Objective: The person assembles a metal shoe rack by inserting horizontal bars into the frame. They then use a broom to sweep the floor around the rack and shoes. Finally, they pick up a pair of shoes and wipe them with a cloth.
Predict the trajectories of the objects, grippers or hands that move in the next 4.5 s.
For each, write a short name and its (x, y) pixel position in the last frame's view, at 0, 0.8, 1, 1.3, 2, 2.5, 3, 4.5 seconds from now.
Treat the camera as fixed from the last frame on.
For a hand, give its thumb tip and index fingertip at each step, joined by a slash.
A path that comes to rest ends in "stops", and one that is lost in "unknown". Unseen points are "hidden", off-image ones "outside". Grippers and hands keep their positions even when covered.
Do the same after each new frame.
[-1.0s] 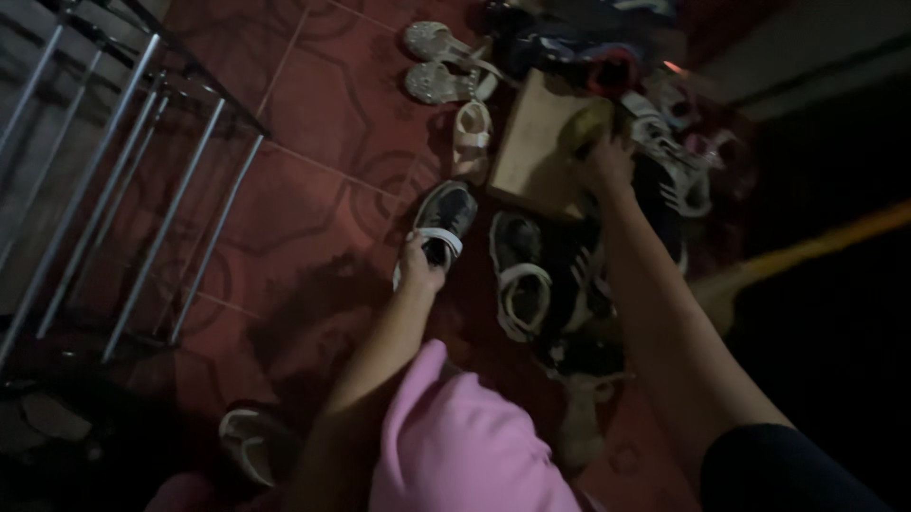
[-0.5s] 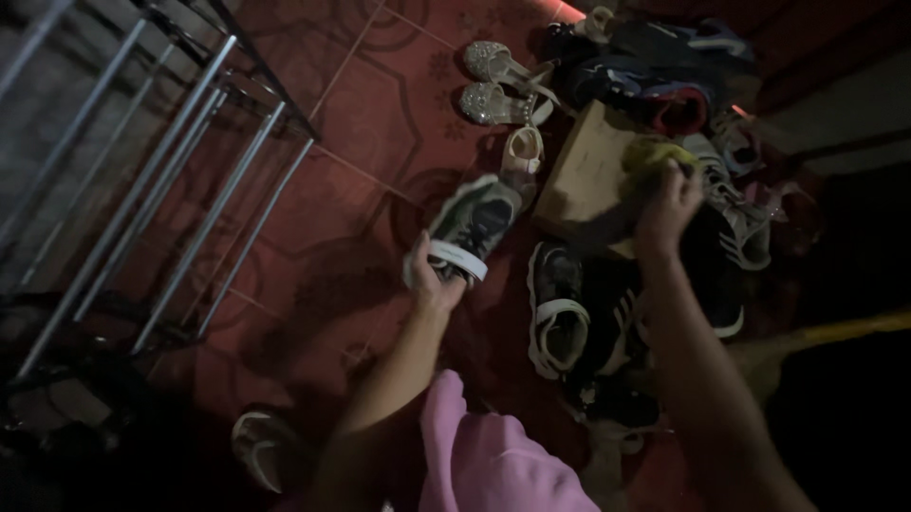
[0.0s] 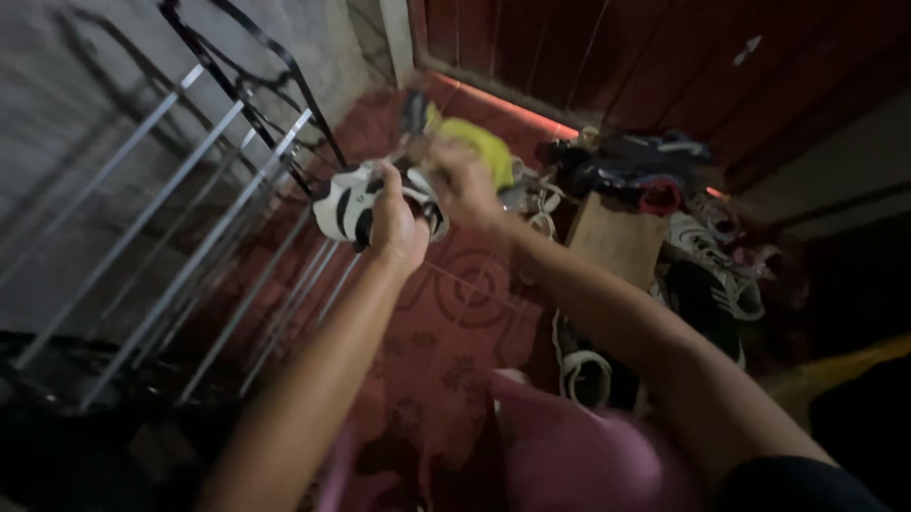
green and white sneaker with white strap: (373, 203) (378, 207) (392, 204) (399, 208) (387, 209) (407, 209) (424, 210) (451, 187)
yellow cleaning cloth: (467, 145) (455, 168) (451, 170) (484, 155) (426, 190) (463, 182) (527, 190) (485, 174)
left hand: (385, 173)/(410, 175) (425, 203)/(433, 216) (431, 205)/(435, 233) (432, 212)/(432, 242) (432, 215)/(433, 236) (443, 211)/(447, 228) (414, 187)/(430, 208) (403, 209)/(420, 197)
right hand: (438, 166)/(428, 154) (424, 188)/(417, 173) (452, 181)/(433, 163) (462, 167)/(457, 158) (434, 191)/(422, 182) (460, 187)/(456, 187) (497, 174)/(500, 161) (480, 189)/(480, 168)

